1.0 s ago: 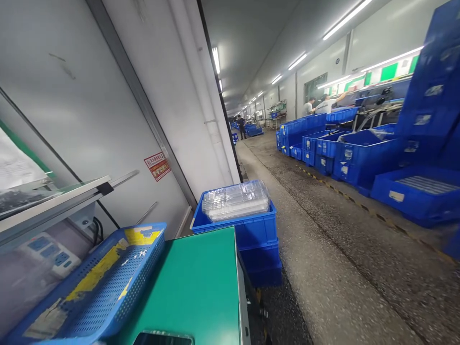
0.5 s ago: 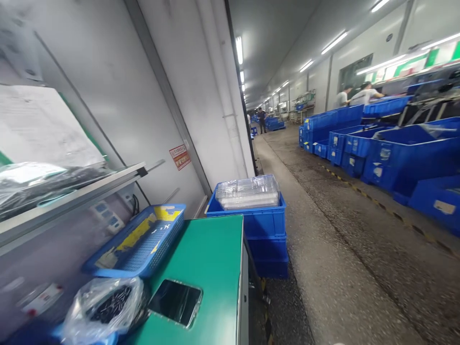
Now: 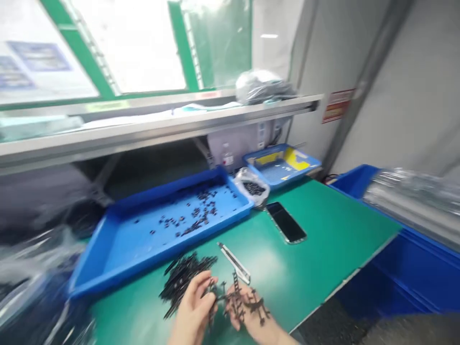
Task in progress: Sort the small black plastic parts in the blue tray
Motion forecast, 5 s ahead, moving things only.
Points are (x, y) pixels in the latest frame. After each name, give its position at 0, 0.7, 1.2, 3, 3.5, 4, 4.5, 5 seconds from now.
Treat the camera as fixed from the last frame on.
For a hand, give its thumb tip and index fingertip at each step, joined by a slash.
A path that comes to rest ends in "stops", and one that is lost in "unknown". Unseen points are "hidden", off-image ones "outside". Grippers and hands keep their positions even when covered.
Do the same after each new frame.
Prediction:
bunch of black plastic sprues: (255, 307) (256, 295) (252, 307) hidden hidden hidden hidden hidden
black ladder-like plastic strip: (236, 288) (226, 291) (230, 323) (208, 314) hidden hidden hidden hidden
handful of small black plastic parts: hidden hidden hidden hidden hidden (184, 216) (177, 209) (182, 206)
left hand: (214, 292)/(209, 279) (204, 288)/(204, 293) (206, 296)/(211, 308) unknown
right hand: (229, 296)/(225, 304) (233, 283)/(234, 300) (228, 297)/(232, 320) (216, 202)/(214, 200) (208, 206)/(212, 206) (207, 200)/(205, 199) (188, 200)/(185, 208) (187, 195)/(180, 206)

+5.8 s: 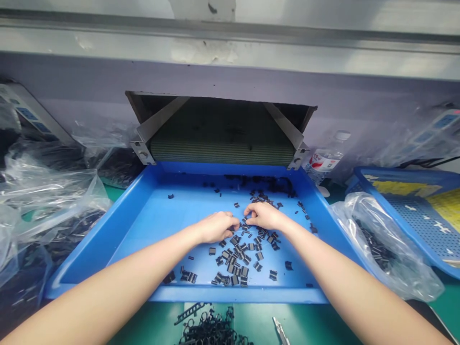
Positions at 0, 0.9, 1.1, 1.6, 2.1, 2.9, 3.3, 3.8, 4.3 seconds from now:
handful of small black plastic parts: hidden hidden (217, 205) hidden hidden hidden hidden hidden (228, 219)
left hand: (230, 235)/(235, 235) (236, 231)/(234, 232) (228, 199)/(222, 208) (225, 244)/(223, 242) (235, 248)/(234, 243) (237, 246)/(237, 247) (249, 251)/(245, 241) (246, 247)/(240, 245) (236, 214)/(235, 218)
right hand: (246, 224)/(245, 219) (244, 234)/(246, 229) (244, 231)/(244, 226) (251, 226)/(255, 224) (262, 249)/(260, 240) (257, 254)/(254, 246) (261, 209)/(263, 209) (263, 249)/(273, 242) unknown

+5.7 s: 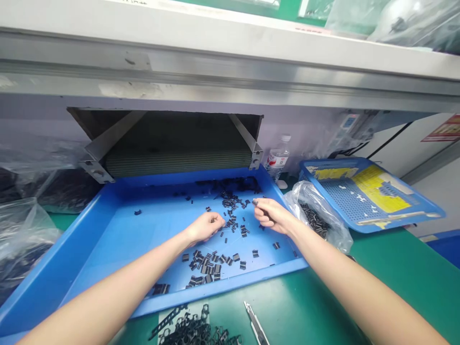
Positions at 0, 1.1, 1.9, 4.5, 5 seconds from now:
handful of small black plastic parts: (214, 220) (223, 215) hidden outside hidden
handful of small black plastic parts: (264, 215) (258, 212) (261, 196) (49, 206) hidden
left hand: (226, 222)/(225, 230) (231, 220)/(229, 218) (232, 211)/(231, 210) outside outside
right hand: (250, 204)/(257, 210) (246, 203)/(245, 209) (253, 182)/(251, 193) (17, 185)/(9, 196) outside

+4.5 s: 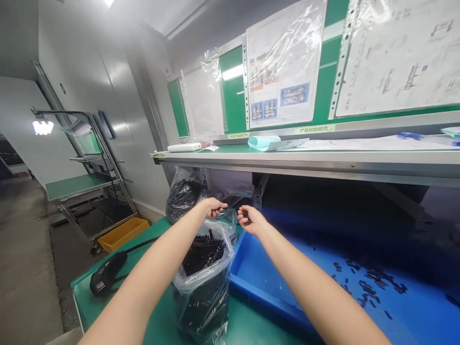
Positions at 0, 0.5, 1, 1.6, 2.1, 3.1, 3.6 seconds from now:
left hand: (228, 201)/(226, 205) (222, 209)/(219, 214) (293, 205)/(294, 198) (298, 207)/(294, 206) unknown
right hand: (240, 202)/(236, 206) (235, 206)/(231, 214) (370, 261)/(373, 266) (356, 253)/(356, 247) (405, 257)/(407, 251) (355, 251)/(350, 251) (365, 244)/(352, 247)

